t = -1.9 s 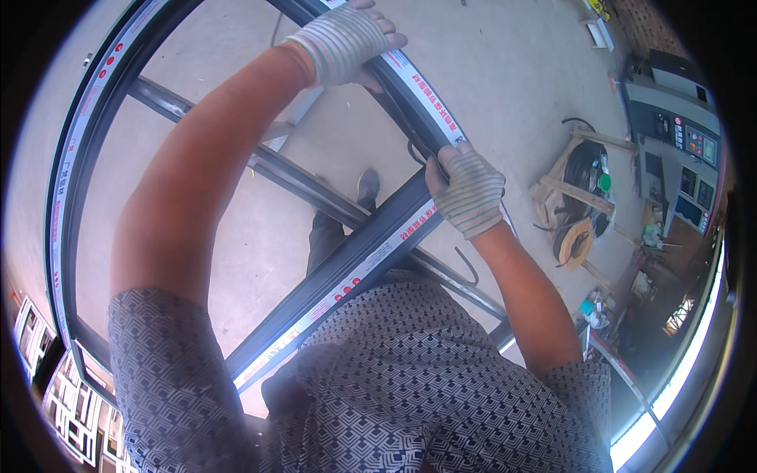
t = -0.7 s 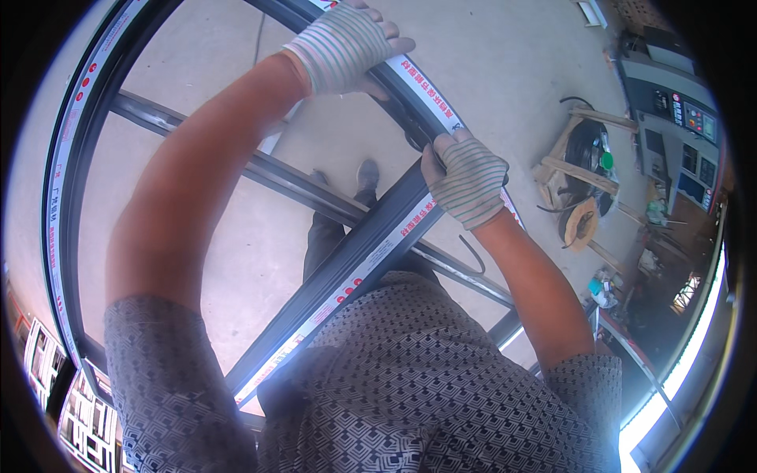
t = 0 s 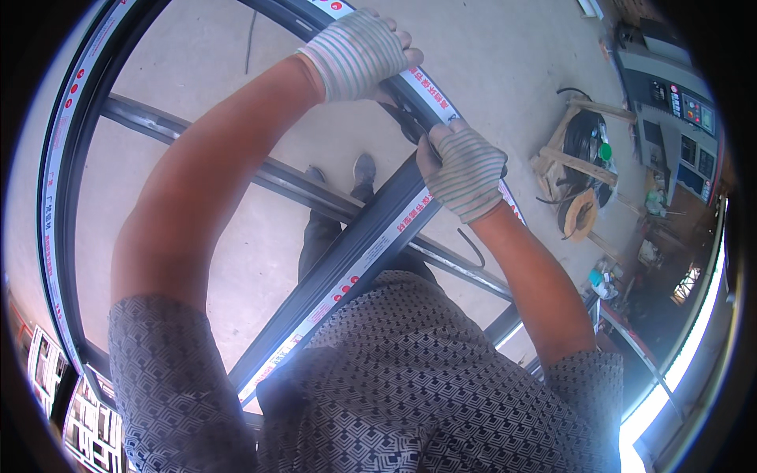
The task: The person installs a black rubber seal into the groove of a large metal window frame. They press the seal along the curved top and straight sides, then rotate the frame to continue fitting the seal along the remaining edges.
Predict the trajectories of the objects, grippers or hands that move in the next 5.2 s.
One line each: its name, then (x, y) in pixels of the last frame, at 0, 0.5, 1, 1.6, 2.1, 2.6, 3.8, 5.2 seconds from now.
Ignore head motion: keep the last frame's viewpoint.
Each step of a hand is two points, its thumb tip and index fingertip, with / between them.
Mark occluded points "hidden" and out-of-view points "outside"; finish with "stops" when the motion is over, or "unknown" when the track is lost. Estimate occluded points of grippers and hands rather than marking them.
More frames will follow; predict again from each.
black rubber seal strip: (410, 128) (410, 130) (410, 128) (413, 128) (462, 179) (404, 183) (478, 207) (485, 199)
left hand: (376, 88)/(407, 56) (390, 99)/(418, 62) (395, 102)/(416, 64) (409, 115)/(428, 79) (404, 112)/(423, 76) (404, 124)/(431, 76) (417, 132)/(432, 91) (424, 131)/(444, 100)
right hand: (432, 141)/(439, 145) (430, 139)/(438, 145) (428, 136)/(433, 140) (427, 136)/(433, 140) (496, 216)/(503, 202) (412, 223)/(424, 223) (390, 189)/(402, 194) (395, 189)/(407, 191)

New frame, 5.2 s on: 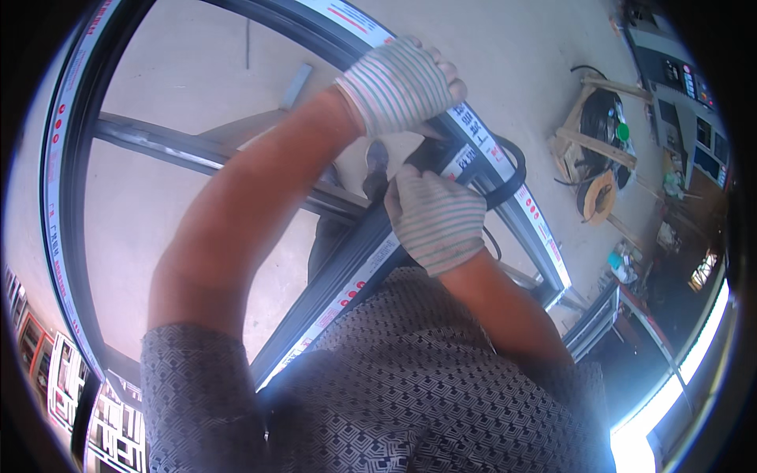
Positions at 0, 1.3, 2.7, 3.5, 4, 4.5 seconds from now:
black rubber seal strip: (497, 195) (493, 196) (463, 209) (407, 272) (483, 227) (474, 231)
left hand: (429, 121)/(448, 86) (306, 48)/(295, 1) (401, 151)/(398, 145) (396, 167)/(394, 162) (393, 159)/(394, 144) (382, 160)/(387, 138)
right hand: (398, 187)/(412, 189) (391, 190)/(404, 178) (505, 226)/(511, 214) (455, 284)/(469, 271) (401, 282)/(412, 275) (394, 283)/(403, 277)

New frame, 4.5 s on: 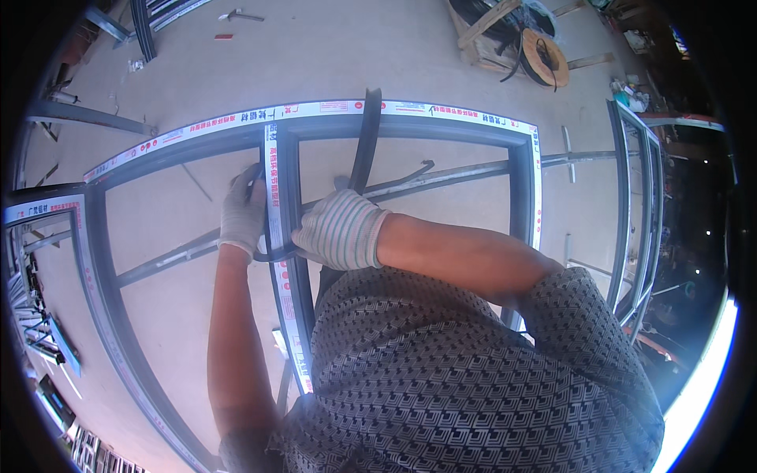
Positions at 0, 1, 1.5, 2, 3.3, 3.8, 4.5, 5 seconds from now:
black rubber seal strip: (362, 166) (308, 181) (319, 125) (244, 185) (230, 440) (237, 449) outside outside
left hand: (258, 181)/(258, 167) (279, 272)/(260, 265) (258, 225)/(216, 189) (231, 319)/(223, 315) outside outside outside outside
right hand: (311, 248)/(321, 241) (376, 85)/(364, 73) (275, 198)/(268, 191) (307, 70)/(294, 61) (168, 344)/(152, 355) (236, 322)/(209, 314) (273, 213)/(271, 195) (266, 208)/(266, 190)

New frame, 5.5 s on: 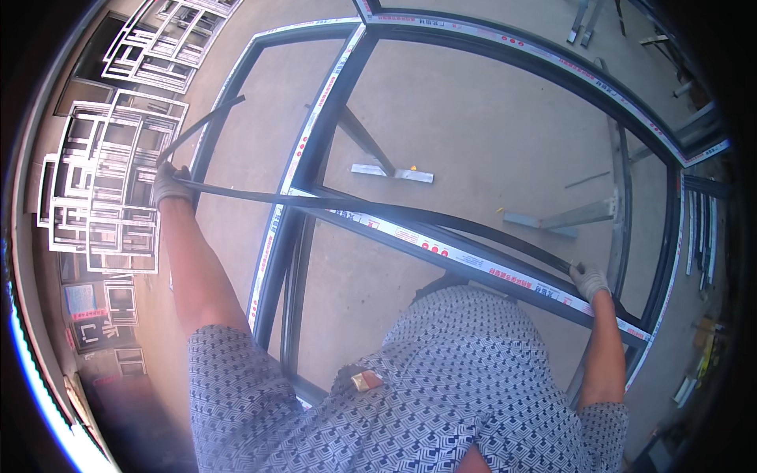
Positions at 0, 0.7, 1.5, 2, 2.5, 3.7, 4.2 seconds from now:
black rubber seal strip: (343, 205) (472, 227) (565, 284) (587, 300) (594, 302) (610, 308) (614, 308)
left hand: (164, 162)/(170, 164) (314, 146)/(307, 140) (542, 275)/(540, 270) (580, 299)/(584, 296) (585, 296)/(586, 298) (606, 306)/(605, 306) (606, 304)/(604, 306)
right hand: (571, 268)/(578, 271) (569, 259)/(574, 264) (605, 294)/(607, 292) (639, 315)/(641, 316) (633, 319)/(643, 319) (638, 316)/(647, 315) (641, 314)/(649, 314)

